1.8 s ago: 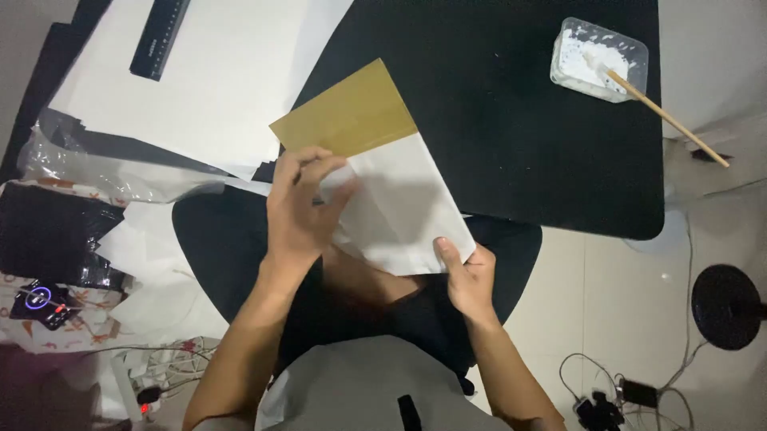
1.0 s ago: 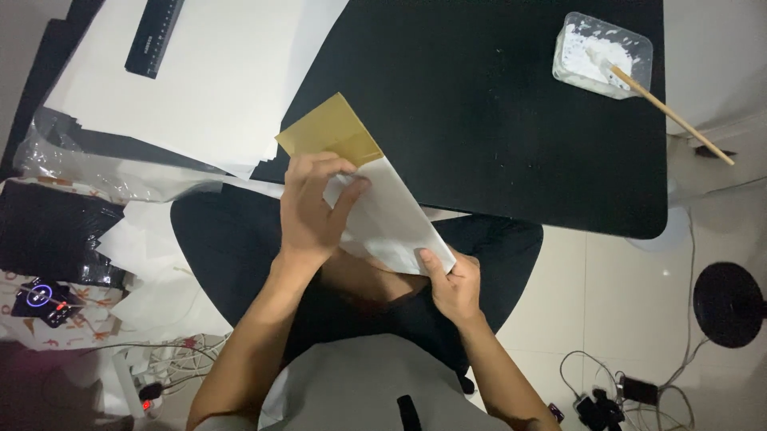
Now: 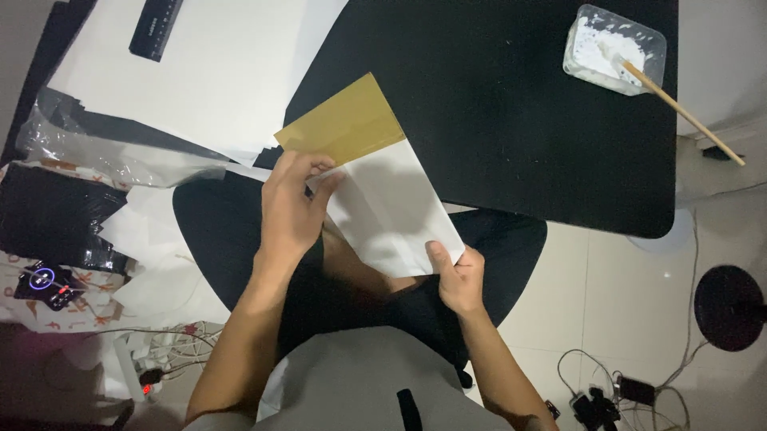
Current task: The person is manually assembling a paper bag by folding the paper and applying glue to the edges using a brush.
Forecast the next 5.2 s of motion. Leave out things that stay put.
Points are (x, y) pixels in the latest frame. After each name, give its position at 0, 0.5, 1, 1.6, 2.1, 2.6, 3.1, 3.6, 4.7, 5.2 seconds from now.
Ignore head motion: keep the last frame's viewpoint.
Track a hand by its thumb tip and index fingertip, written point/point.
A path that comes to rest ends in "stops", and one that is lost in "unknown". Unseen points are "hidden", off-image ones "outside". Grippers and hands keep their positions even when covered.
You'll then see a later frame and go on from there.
yellow cardboard template: (344, 122) (343, 124) (338, 129) (337, 132) (334, 136) (328, 148) (328, 170) (322, 180) (317, 185) (322, 190)
folded white paper bag: (389, 210) (389, 210) (385, 215) (384, 216) (383, 217) (381, 224) (392, 228) (392, 231) (396, 227) (404, 228)
left hand: (341, 173)/(333, 167) (340, 175)/(338, 163) (341, 181)/(338, 171) (341, 180)/(337, 176) (343, 184)/(342, 180) (341, 198)/(341, 194) (330, 220)/(335, 216) (334, 223)/(337, 216) (336, 233)/(341, 225) (342, 237)/(346, 231)
right hand: (430, 242)/(435, 266) (432, 245)/(434, 263) (428, 244)/(433, 268) (424, 244)/(429, 267) (420, 243)/(427, 269) (416, 245)/(426, 268) (431, 239)/(444, 261) (433, 242)/(434, 256) (448, 222)/(441, 231) (452, 220)/(447, 228)

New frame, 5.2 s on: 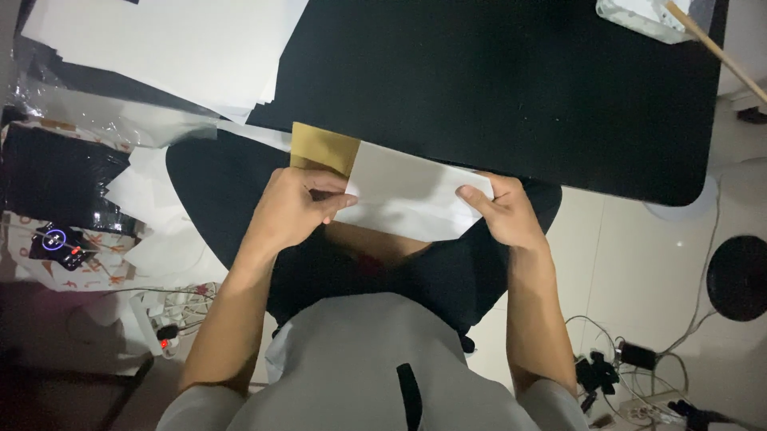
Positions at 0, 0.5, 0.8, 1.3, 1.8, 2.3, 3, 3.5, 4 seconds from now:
yellow cardboard template: (325, 150) (326, 152) (326, 153) (323, 156) (321, 157) (307, 161) (216, 166) (163, 177) (360, 56)
folded white paper bag: (411, 193) (410, 194) (411, 196) (411, 193) (409, 200) (395, 190) (330, 201) (401, 197) (594, 93)
left hand: (345, 200)/(349, 194) (345, 204)/(347, 196) (344, 204)/(347, 197) (349, 209)/(354, 201) (345, 216)/(349, 207) (313, 169)/(300, 150) (197, 133)/(184, 166) outside/(27, 136) (278, 2)/outside
right hand: (463, 187)/(456, 195) (462, 190)/(460, 205) (462, 190)/(459, 203) (463, 184)/(459, 194) (461, 190)/(459, 203) (453, 189)/(451, 195) (400, 229)/(405, 227) (465, 221)/(471, 224) (612, 180)/(608, 158)

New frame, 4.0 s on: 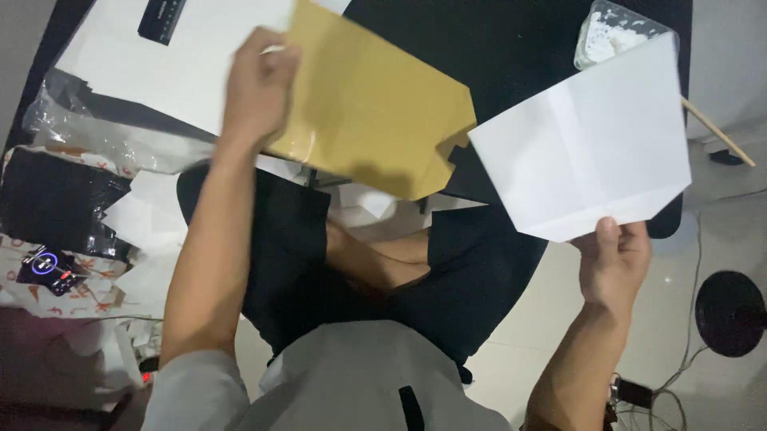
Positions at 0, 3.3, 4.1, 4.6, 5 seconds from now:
yellow cardboard template: (366, 105) (426, 131) stops
black ruler: (163, 19) outside outside outside outside
left hand: (293, 60)/(294, 51) outside outside outside outside
right hand: (608, 222)/(603, 201) outside outside unknown

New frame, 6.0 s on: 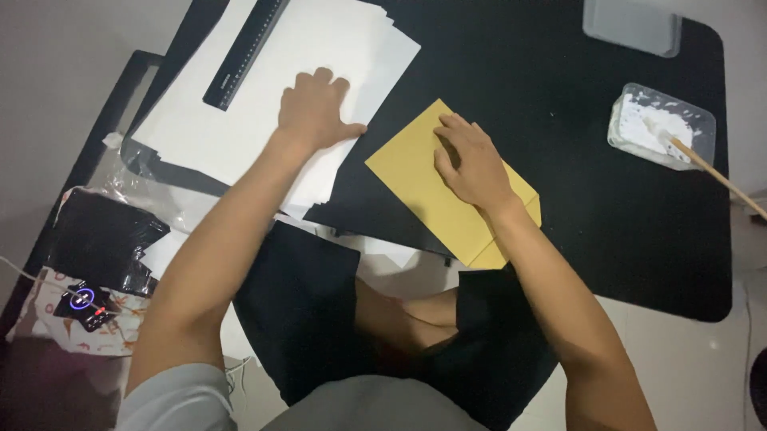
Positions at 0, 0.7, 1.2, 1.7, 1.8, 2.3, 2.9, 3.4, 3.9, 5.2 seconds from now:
white paper sheet: (381, 78) (379, 67) (335, 78) (323, 67) (305, 88) (330, 89) (376, 128) (390, 143) (485, 175) (468, 169)
black ruler: (249, 46) (249, 46) (249, 46) (249, 46) (249, 46) (249, 46) (249, 46) (249, 46) (303, 45) (273, 21)
left hand: (357, 128)/(338, 88) (348, 127)/(341, 118) (338, 121)/(337, 119) (333, 111)/(333, 100) (355, 142)/(360, 117) (319, 152)/(366, 147) (326, 157)/(318, 128) (274, 88)/(273, 85) (317, 88)/(297, 40) (275, 90)/(268, 63)
right hand: (438, 155)/(438, 134) (442, 145)/(440, 127) (444, 139)/(441, 121) (368, 99)/(354, 82) (357, 90)/(353, 82) (397, 89)/(387, 71) (455, 112)/(448, 107) (489, 150)/(479, 136) (553, 209)/(544, 195) (381, 109)/(365, 94)

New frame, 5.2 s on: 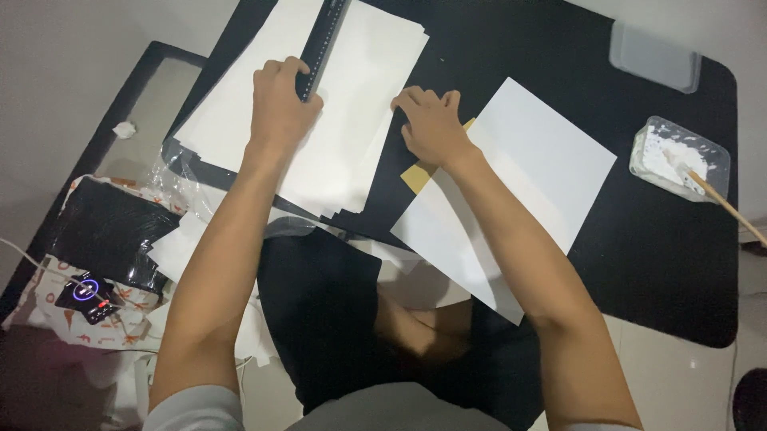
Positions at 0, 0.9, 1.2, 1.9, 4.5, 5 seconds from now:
yellow cardboard template: (418, 176) (418, 176) (418, 176) (528, 269) (500, 164) (497, 165)
white paper sheet: (509, 194) (509, 194) (479, 191) (463, 156) (464, 241) (464, 241)
black ruler: (324, 36) (304, 58) stops
left hand: (310, 100)/(306, 72) (403, 277)/(400, 264) (441, 238)/(443, 201) (428, 188)/(421, 168) unknown
right hand: (412, 126)/(397, 110) (559, 268)/(566, 241) (524, 271)/(532, 243) (549, 327)/(542, 299) (497, 231)/(503, 211) (500, 221)/(500, 212)

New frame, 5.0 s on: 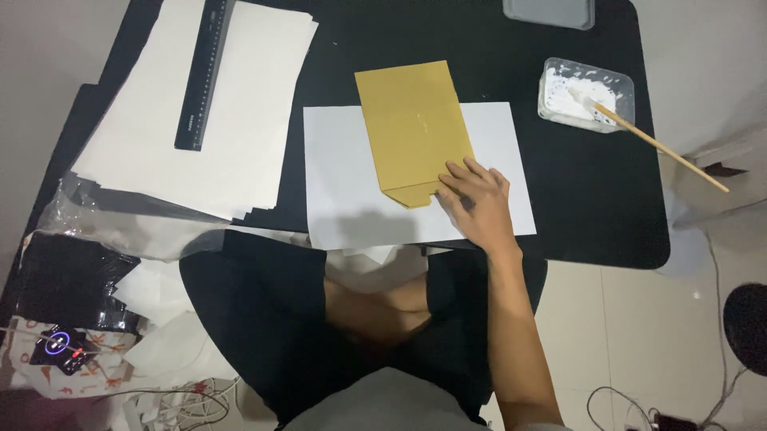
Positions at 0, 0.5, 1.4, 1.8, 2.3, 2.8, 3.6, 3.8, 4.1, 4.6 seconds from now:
right hand: (437, 187)/(439, 178) (444, 196)/(451, 176) (452, 175)/(456, 163) (452, 169)/(476, 137) (453, 135)/(471, 114) (466, 130)/(475, 116) (467, 135)/(471, 124) (469, 136)/(473, 122) (467, 137)/(473, 129) (463, 141)/(466, 129)

